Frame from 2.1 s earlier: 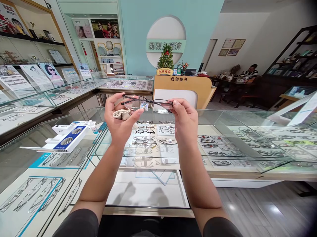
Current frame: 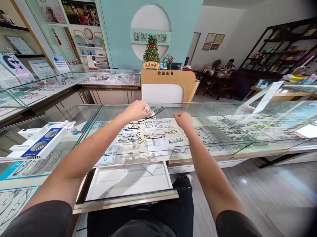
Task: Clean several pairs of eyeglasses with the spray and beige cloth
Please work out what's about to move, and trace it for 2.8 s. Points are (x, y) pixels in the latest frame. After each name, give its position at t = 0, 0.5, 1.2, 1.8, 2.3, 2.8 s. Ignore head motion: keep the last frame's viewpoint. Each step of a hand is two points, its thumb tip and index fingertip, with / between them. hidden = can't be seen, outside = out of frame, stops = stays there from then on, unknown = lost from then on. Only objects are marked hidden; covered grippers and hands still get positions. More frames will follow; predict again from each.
black thin-framed eyeglasses: (151, 115) (155, 126) (155, 130) stops
beige cleaning cloth: (146, 110) hidden hidden hidden (150, 117) (123, 123)
thin metal-framed eyeglasses: hidden hidden hidden (156, 124) (155, 121) (134, 116)
left hand: (151, 114)/(149, 116) (152, 126)/(152, 128) (152, 130)/(152, 131) (153, 127)/(153, 127) (153, 120)/(152, 122) (134, 121)/(133, 123)
right hand: (175, 114)/(176, 122) (177, 127)/(177, 133) (177, 127)/(177, 133) (177, 127)/(177, 132) (177, 127)/(177, 132) (157, 120)/(159, 127)

